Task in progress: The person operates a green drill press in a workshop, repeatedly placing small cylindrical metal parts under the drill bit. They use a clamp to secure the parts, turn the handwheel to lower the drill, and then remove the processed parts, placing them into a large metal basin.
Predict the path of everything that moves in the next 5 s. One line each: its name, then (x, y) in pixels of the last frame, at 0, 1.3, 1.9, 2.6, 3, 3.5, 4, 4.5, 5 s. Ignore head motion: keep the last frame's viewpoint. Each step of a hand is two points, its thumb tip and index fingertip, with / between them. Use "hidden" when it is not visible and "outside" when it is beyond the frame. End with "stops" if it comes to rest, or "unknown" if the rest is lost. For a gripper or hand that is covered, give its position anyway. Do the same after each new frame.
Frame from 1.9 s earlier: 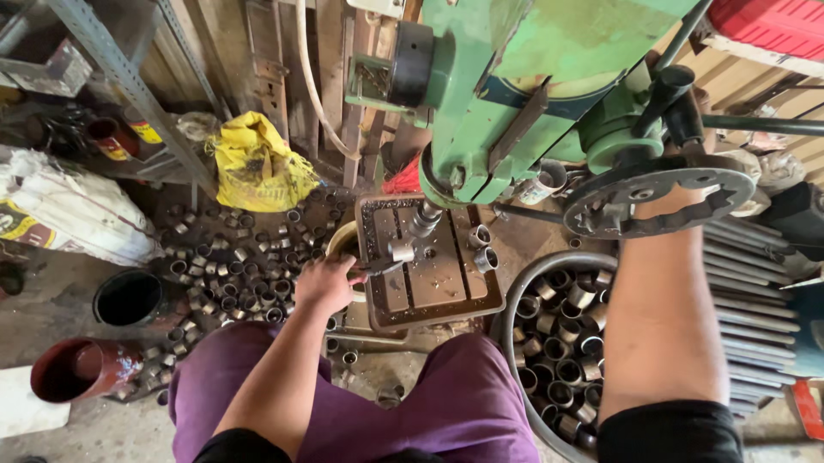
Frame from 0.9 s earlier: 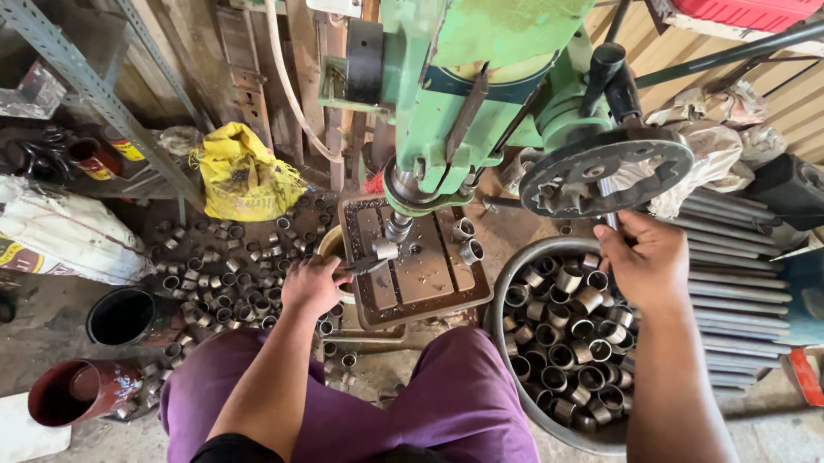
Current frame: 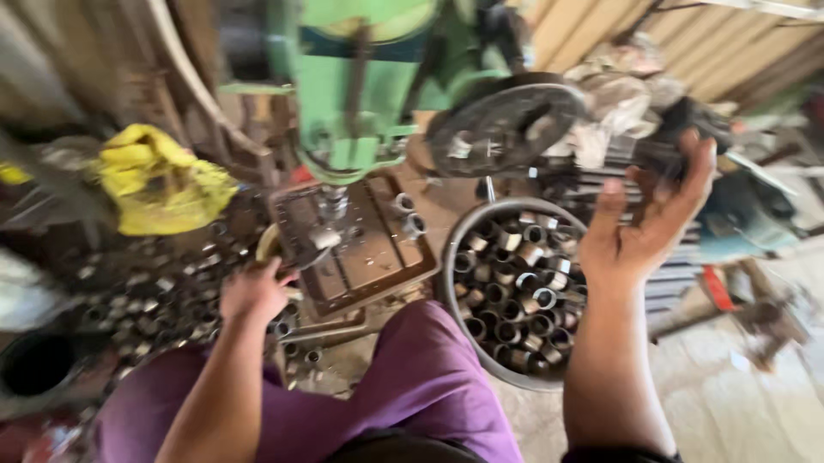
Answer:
metal clamp pliers: (301, 261) (204, 275) (368, 294) (367, 296) (364, 299) (314, 281) (309, 264) stops
small steel sleeve: hidden hidden (425, 275) (403, 284) (397, 283) (338, 262) (329, 242) stops
black drill press handwheel with feed levers: (505, 125) (505, 125) (505, 125) (505, 125) (505, 125) (505, 125) (520, 137) (523, 137) (517, 134)
left hand: (296, 272)/(279, 268) (204, 288)/(176, 278) (322, 334)/(340, 319) (347, 318)/(343, 317) (323, 320)/(328, 305) (302, 294)/(290, 287) (298, 277)/(282, 269) stops
right hand: (594, 186)/(686, 157) (525, 295)/(523, 289) (444, 267)/(425, 265) (411, 273)/(406, 275) (405, 272)/(399, 276) (446, 275)/(453, 247) (567, 181)/(557, 163) (551, 200)/(547, 176) (512, 190)/(521, 173)

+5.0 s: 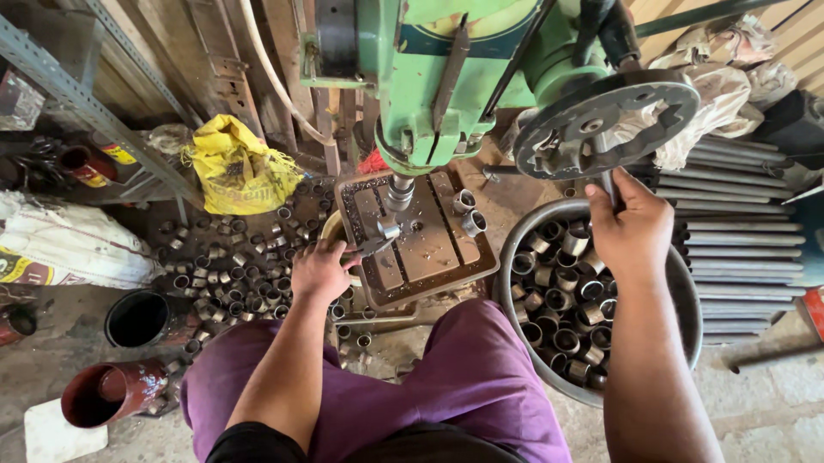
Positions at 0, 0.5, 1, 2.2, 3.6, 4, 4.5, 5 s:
black drill press handwheel with feed levers: (605, 126) (611, 128) (620, 128) (622, 127) (606, 134) (610, 129) (617, 132) (617, 128)
right hand: (592, 187)/(604, 169) (588, 186)/(599, 174) (586, 187)/(597, 175) (580, 182)/(577, 185) (598, 187)/(607, 173) (603, 181)/(608, 191) (604, 183)/(606, 189) (575, 176)/(576, 175)

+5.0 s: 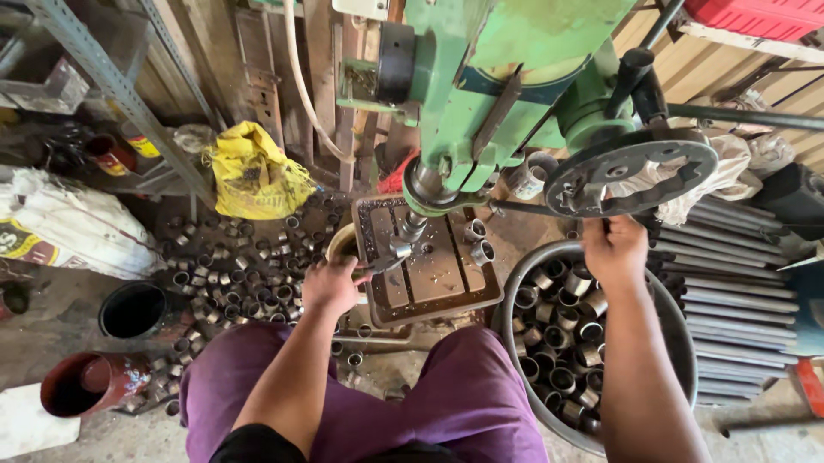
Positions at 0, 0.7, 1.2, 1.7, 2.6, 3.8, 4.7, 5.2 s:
metal clamp pliers: (379, 266) (376, 254) (344, 254) (270, 267) (434, 309) (378, 261) stops
small steel sleeve: (399, 248) (397, 237) (369, 238) hidden hidden hidden hidden hidden
small steel sleeve: hidden hidden hidden hidden (473, 304) (399, 245) stops
left hand: (370, 276)/(353, 269) (357, 274)/(348, 254) (322, 278)/(323, 269) (274, 285)/(248, 267) (396, 318)/(410, 309) (368, 270)/(354, 258) (371, 273)/(362, 256) (373, 273)/(362, 261)
right hand: (586, 212)/(587, 211) (678, 259)/outside (578, 376)/(571, 353) (573, 357)/(576, 355) (489, 287)/(478, 291) outside/(759, 232) (635, 243)/(626, 224) (647, 237)/(645, 243)

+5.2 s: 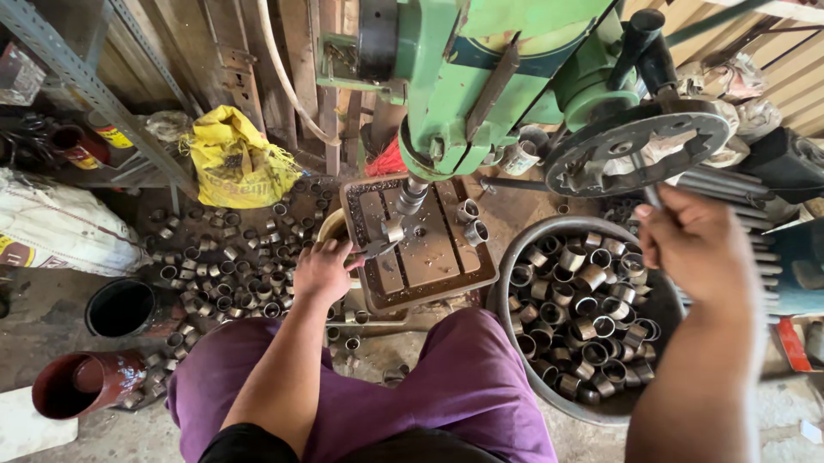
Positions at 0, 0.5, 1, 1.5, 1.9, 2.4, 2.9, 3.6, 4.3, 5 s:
black drill press handwheel with feed levers: (636, 149) (626, 146) (613, 146) (615, 147) (610, 141) (610, 144) (610, 144) (613, 144) (619, 150) (624, 156)
right hand: (640, 208)/(638, 215) (612, 211)/(608, 200) (599, 208)/(596, 201) (587, 202)/(586, 194) (588, 197)/(589, 184) (583, 195)/(584, 191) (580, 197)/(583, 190) (578, 195)/(578, 193) (619, 143)/(580, 156) (668, 66)/(671, 46)

